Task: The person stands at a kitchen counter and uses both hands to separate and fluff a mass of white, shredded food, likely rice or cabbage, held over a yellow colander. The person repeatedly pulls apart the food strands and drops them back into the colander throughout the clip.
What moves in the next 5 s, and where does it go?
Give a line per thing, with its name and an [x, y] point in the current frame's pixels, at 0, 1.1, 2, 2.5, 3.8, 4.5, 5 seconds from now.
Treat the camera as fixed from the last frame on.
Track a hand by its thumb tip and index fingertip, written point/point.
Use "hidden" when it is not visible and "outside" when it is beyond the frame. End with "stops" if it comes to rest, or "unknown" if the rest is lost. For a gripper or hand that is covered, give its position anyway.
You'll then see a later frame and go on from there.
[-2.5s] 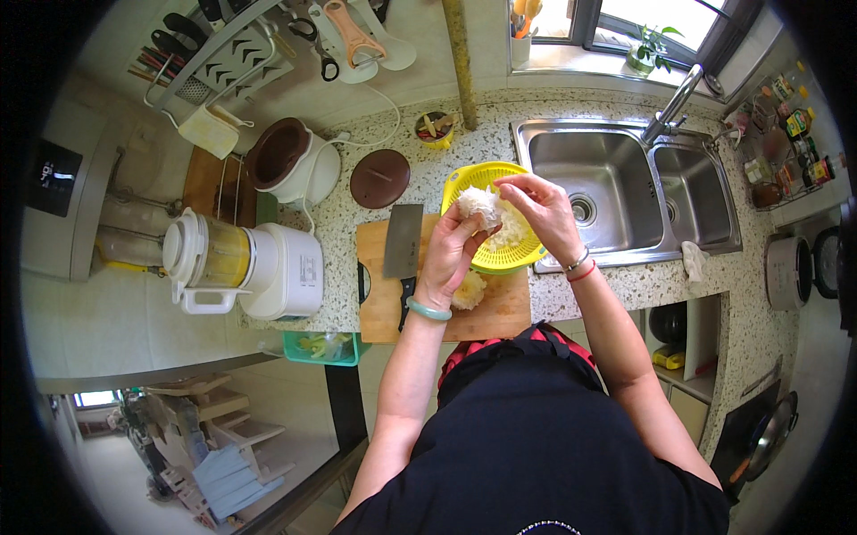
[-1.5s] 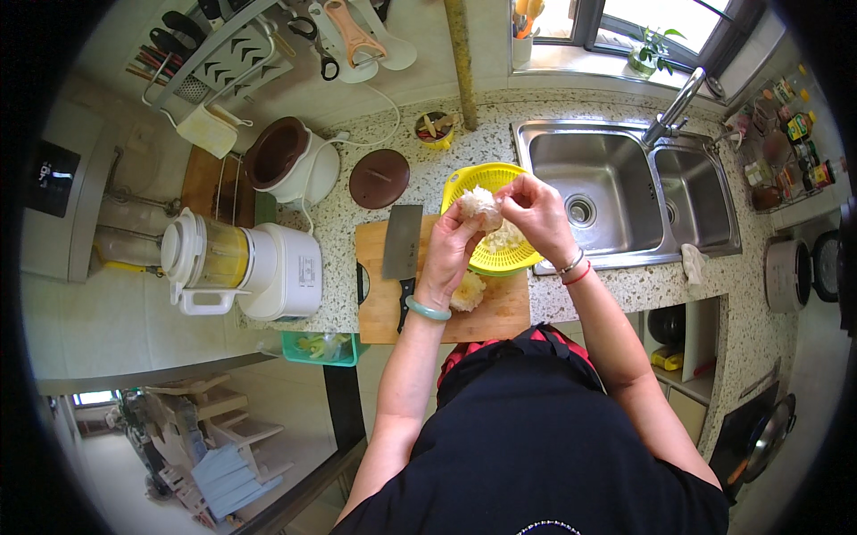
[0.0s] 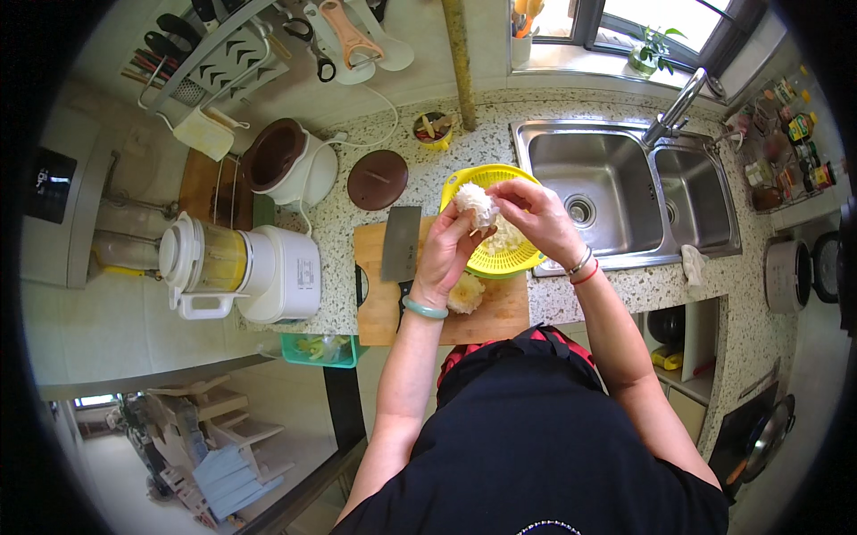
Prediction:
white snow fungus clump: [474, 203] [476, 202] [480, 207] [478, 199] [485, 189] [478, 199] [477, 201]
left hand: [467, 211]/[474, 190] [474, 209]/[480, 187] [474, 213]/[479, 189] [473, 205]/[479, 190] [487, 199]/[489, 191] [476, 204]/[475, 192] [486, 205]/[481, 195]
right hand: [495, 203]/[494, 196] [499, 200]/[502, 189] [512, 189]/[509, 181] [499, 200]/[502, 188] [503, 191]/[513, 188] [505, 190]/[507, 183] [496, 203]/[502, 193]

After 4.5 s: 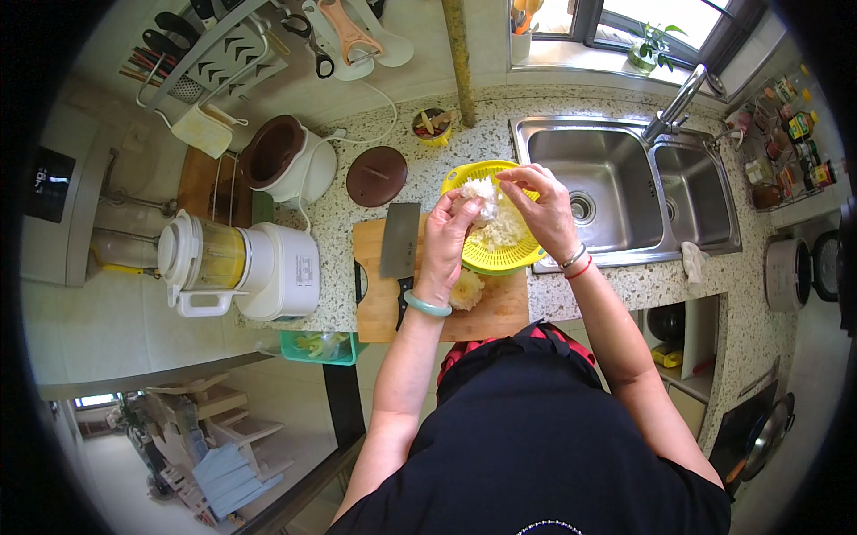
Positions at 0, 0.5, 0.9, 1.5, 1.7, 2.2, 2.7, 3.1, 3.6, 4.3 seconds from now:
right hand: [505, 185]/[507, 178] [496, 198]/[502, 189] [496, 199]/[505, 195] [507, 187]/[506, 181] [509, 188]/[505, 180] [496, 204]/[502, 196] [496, 203]/[506, 201] [508, 193]/[506, 192] [499, 199]/[506, 193] [494, 202]/[505, 196]

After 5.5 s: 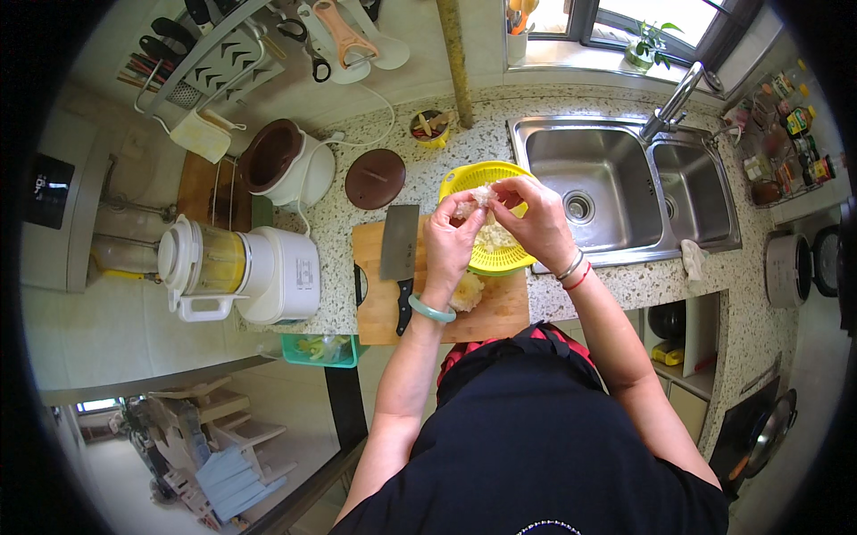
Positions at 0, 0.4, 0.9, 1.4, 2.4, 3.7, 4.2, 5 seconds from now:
left hand: [484, 207]/[478, 193] [488, 210]/[482, 198] [484, 210]/[482, 197] [487, 213]/[485, 203] [487, 218]/[491, 206] [491, 217]/[491, 209] [478, 216]/[484, 200] [488, 214]/[487, 203]
right hand: [494, 202]/[501, 190] [498, 199]/[507, 197] [493, 206]/[497, 192] [497, 202]/[506, 198] [507, 198]/[505, 193] [505, 204]/[511, 204] [508, 196]/[505, 190] [498, 211]/[510, 207]

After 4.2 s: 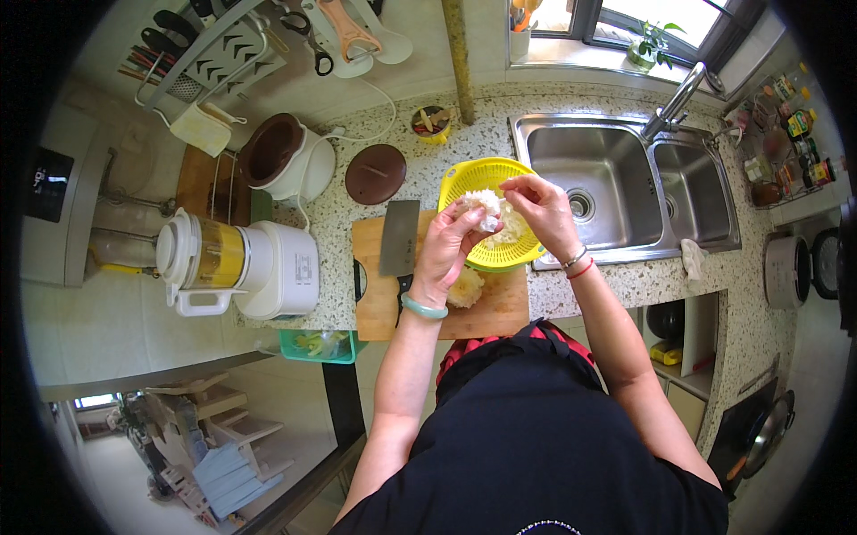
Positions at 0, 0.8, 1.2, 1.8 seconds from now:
right hand: [509, 192]/[506, 186] [499, 207]/[511, 203] [499, 207]/[505, 202] [497, 205]/[504, 201]

